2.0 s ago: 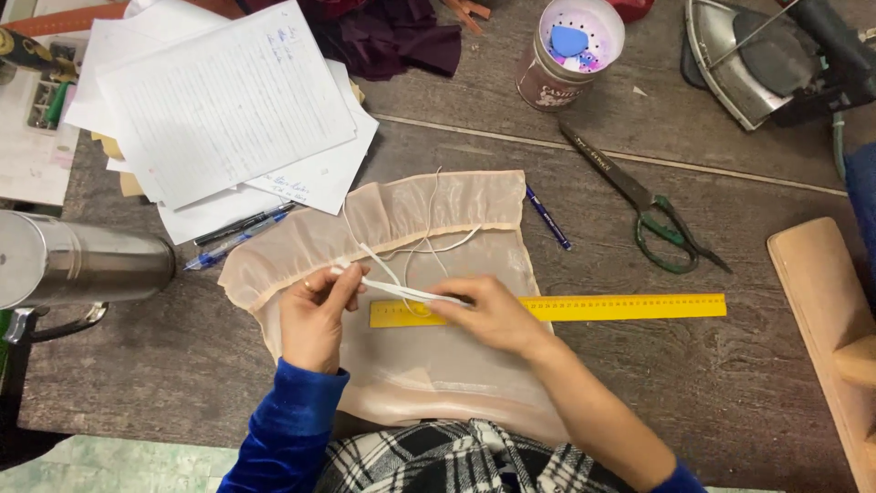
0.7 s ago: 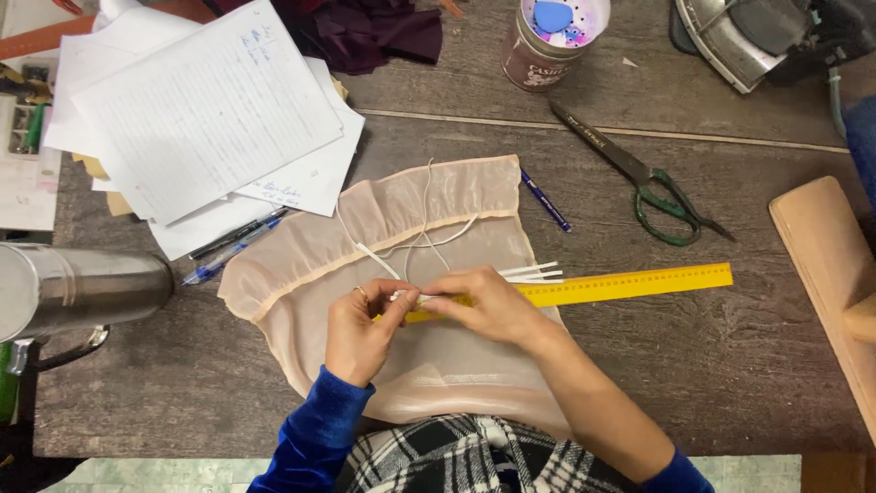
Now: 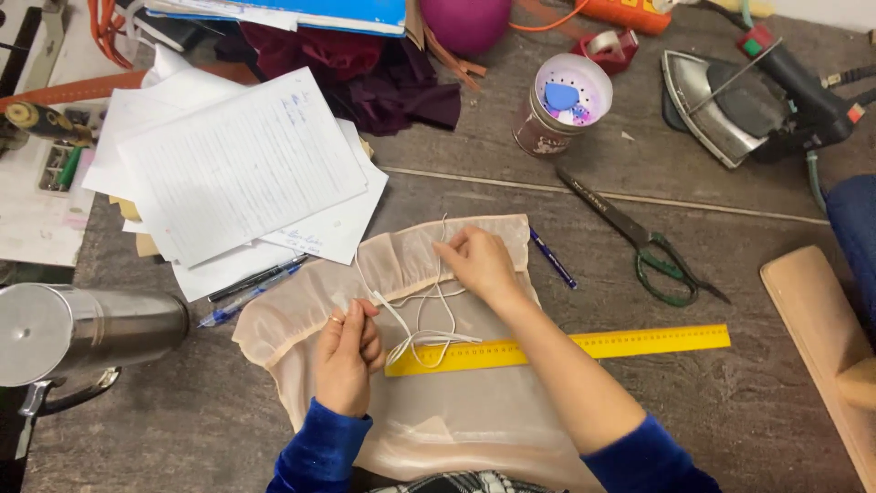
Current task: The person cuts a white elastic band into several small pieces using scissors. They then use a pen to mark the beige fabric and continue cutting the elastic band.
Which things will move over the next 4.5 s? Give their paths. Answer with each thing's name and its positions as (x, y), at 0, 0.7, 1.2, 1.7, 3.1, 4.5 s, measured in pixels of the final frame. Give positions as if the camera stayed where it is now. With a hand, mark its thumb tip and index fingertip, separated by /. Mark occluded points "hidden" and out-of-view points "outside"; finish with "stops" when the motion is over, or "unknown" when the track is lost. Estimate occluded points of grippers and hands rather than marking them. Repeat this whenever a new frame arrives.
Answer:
long white elastic band: (402, 329) (402, 329) (402, 329) (402, 329) (402, 351) (333, 147)
bunch of white elastic strips: (405, 337) (407, 349) (407, 346) (416, 346) (258, 342) hidden
left hand: (352, 304)/(372, 320) (372, 294)/(390, 292) (373, 294)/(398, 286) (395, 298)/(413, 284) (227, 296)/(237, 327) (326, 100)/(335, 109)
right hand: (434, 245)/(453, 254) (433, 253)/(434, 247) (458, 253)/(466, 243) (409, 307)/(408, 297) (423, 323)/(424, 310) (599, 338)/(597, 354)

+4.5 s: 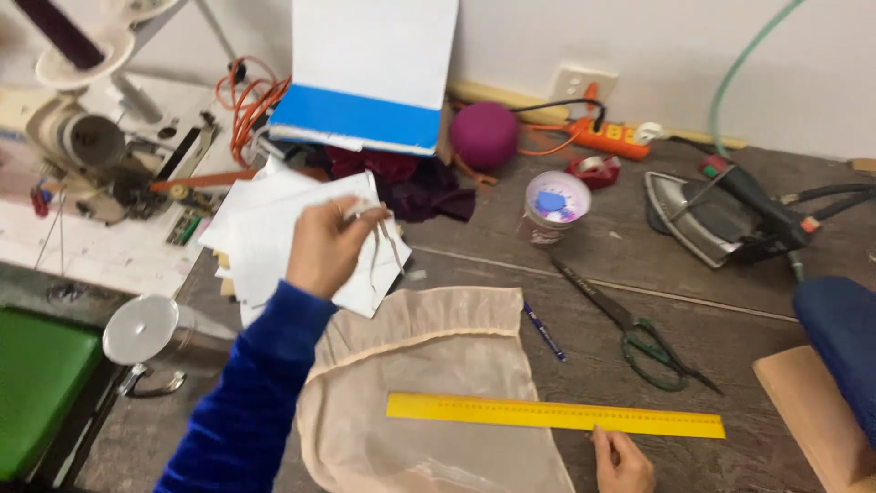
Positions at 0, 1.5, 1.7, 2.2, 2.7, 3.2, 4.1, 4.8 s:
yellow ruler: (554, 415) (536, 443) (529, 442) (685, 454) (693, 462) stops
long white elastic band: (382, 238) (344, 242) stops
bunch of white elastic strips: hidden (269, 444) (260, 446) (306, 467) (440, 486) outside stops
short white elastic strip: hidden hidden hidden hidden hidden (475, 426) (466, 463) (483, 475)
left hand: (382, 210)/(386, 215) (301, 394)/(314, 404) (296, 399)/(310, 414) (317, 397)/(338, 412) (416, 431)/(433, 451) (439, 422)/(434, 387) (459, 477)/(460, 479) (417, 476)/(420, 484)
right hand: (595, 431)/(594, 448) (559, 455)/(564, 430) (545, 448)/(554, 443) (698, 459)/(696, 470) (601, 411)/(598, 410) (480, 432)/(480, 429) (482, 474)/(482, 447) (595, 449)/(590, 443)

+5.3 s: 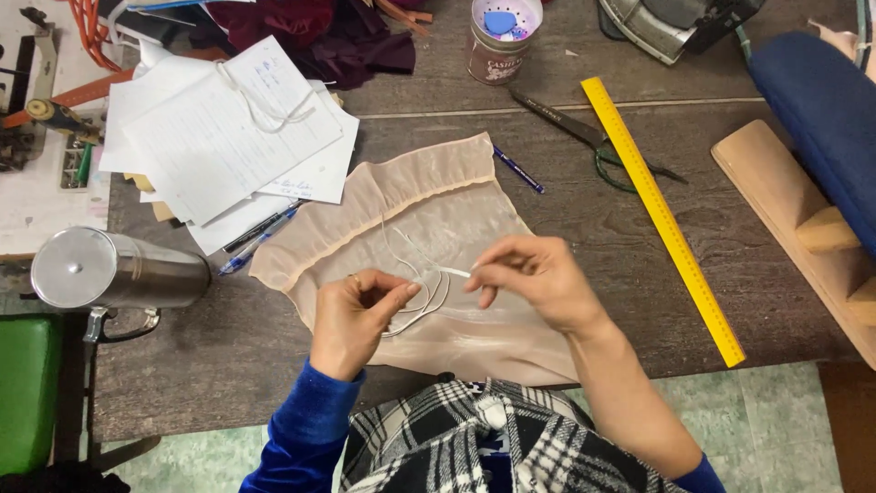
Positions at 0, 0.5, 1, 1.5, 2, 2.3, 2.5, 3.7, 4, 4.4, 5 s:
short white elastic strip: (452, 271) (437, 298) (437, 296) (435, 297) (435, 297) (439, 289) (434, 281) (438, 268) (437, 268) (437, 265) (427, 256)
left hand: (417, 291)/(408, 288) (428, 296)/(429, 295) (433, 309)/(433, 293) (432, 307)/(430, 294) (433, 304)/(429, 296) (414, 291)/(411, 282) (388, 279)/(384, 270) (379, 270)/(375, 269) (377, 269)/(373, 268) (377, 271)/(372, 266) (381, 271)/(376, 260)
right hand: (476, 274)/(472, 262) (442, 306)/(440, 301) (441, 305)/(442, 300) (438, 304)/(441, 301) (436, 304)/(439, 301) (450, 304)/(449, 301) (468, 301)/(474, 294) (495, 277)/(495, 267) (495, 277)/(498, 268) (495, 270)/(502, 261) (485, 269)/(485, 263)

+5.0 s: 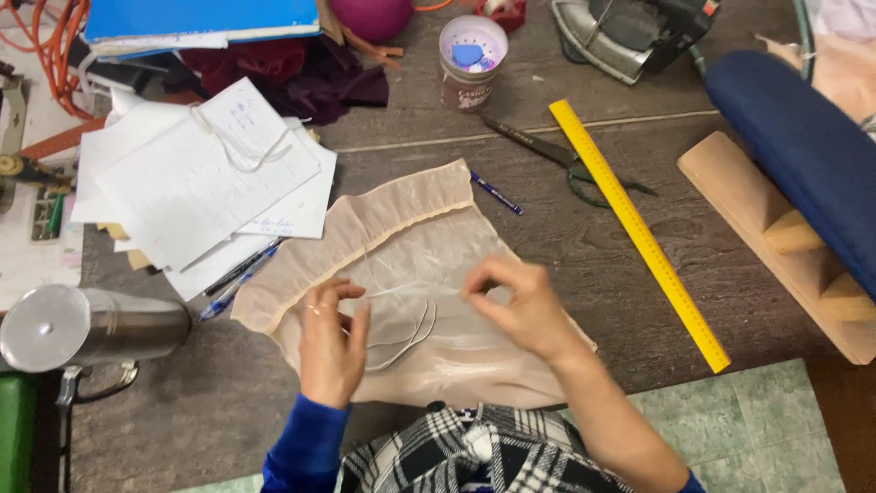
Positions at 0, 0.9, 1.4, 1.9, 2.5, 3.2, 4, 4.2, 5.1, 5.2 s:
dark blue pen: (495, 193) (493, 186) (503, 206) (517, 288) (524, 299) (526, 309) (522, 308) (521, 307) (533, 270) (556, 257)
short white elastic strip: (408, 288) (423, 282) (408, 280) (423, 311) (427, 325) (431, 339) (428, 338) (427, 338) (365, 309) (330, 307)
left hand: (362, 305)/(357, 294) (417, 289)/(420, 296) (404, 285)/(407, 288) (418, 314)/(423, 308) (422, 331)/(426, 322) (425, 345)/(430, 334) (424, 345)/(427, 336) (423, 343)/(426, 333) (364, 315)/(370, 311) (329, 316)/(325, 300)
right hand: (466, 297)/(465, 292) (488, 197)/(495, 186) (494, 188)/(499, 174) (496, 284)/(454, 279) (475, 310)/(463, 305) (471, 326)/(461, 321) (469, 323)/(460, 322) (469, 323)/(459, 322) (486, 280)/(475, 278) (502, 260)/(490, 250)

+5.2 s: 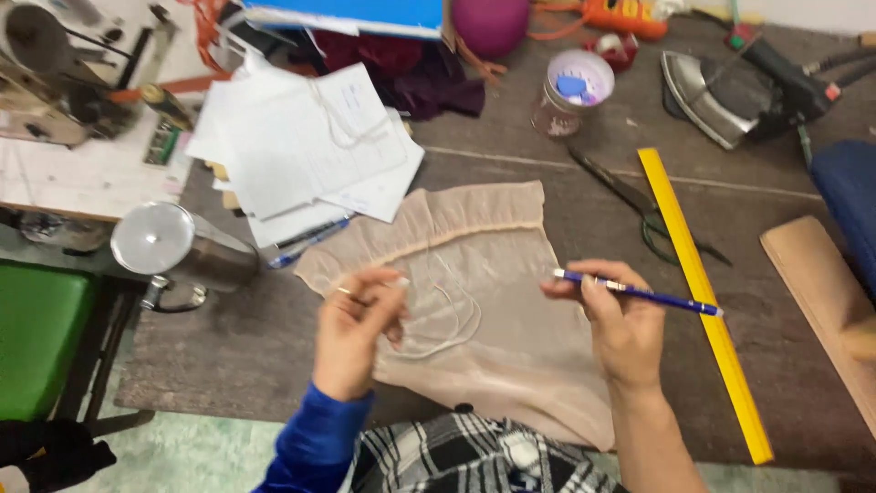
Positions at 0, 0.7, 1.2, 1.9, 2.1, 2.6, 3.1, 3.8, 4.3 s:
dark blue pen: (639, 292) (543, 303) (533, 313) (565, 321) (570, 321) (561, 329) (551, 333) stops
short white elastic strip: (404, 283) (419, 270) stops
short white elastic strip: hidden (444, 298) (468, 302) (508, 340) (516, 345) (500, 330) (493, 335) (478, 319) (480, 312)
left hand: (400, 291)/(398, 276) (458, 315)/(439, 315) (465, 318)/(462, 311) (489, 345)/(486, 336) (501, 349)/(496, 343) (487, 333)/(482, 332) (483, 334)/(480, 331) (454, 308)/(459, 297) (471, 315)/(474, 290)
right hand: (584, 280)/(570, 269) (512, 287)/(499, 279) (502, 296)/(484, 281) (519, 316)/(516, 309) (525, 320)/(526, 312) (506, 337)/(508, 319) (493, 340)/(494, 324) (503, 332)/(501, 320) (502, 324)/(504, 310)

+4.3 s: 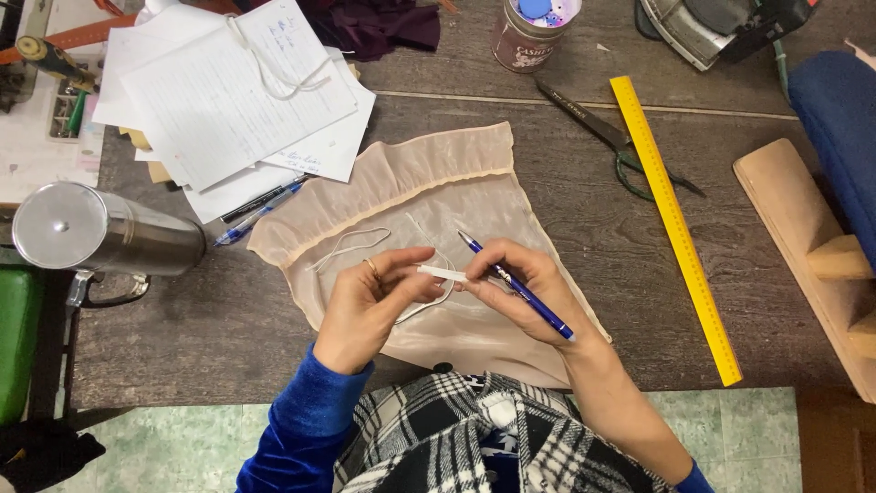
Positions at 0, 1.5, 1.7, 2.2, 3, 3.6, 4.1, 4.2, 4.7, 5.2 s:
dark blue pen: (517, 286) (546, 272) (548, 267) (547, 265) (514, 241) (501, 219) stops
short white elastic strip: (442, 274) (437, 260) (438, 255) (434, 251) (430, 254) (427, 259) (422, 256) stops
left hand: (433, 278)/(435, 251) (389, 254)/(388, 248) (387, 253)/(386, 247) (378, 249)/(379, 244) (392, 260)/(390, 255) (384, 259)/(383, 253) (370, 254)/(369, 250) (371, 254)/(370, 249) (369, 254)/(368, 250) (365, 252)/(363, 252)
right hand: (467, 285)/(467, 270) (493, 271)/(496, 256) (490, 264)/(493, 249) (485, 257)/(489, 241) (524, 238)/(513, 224) (461, 272)/(459, 266) (470, 268)/(469, 258) (471, 267)/(470, 257) (473, 257)/(465, 251) (476, 258)/(471, 256)

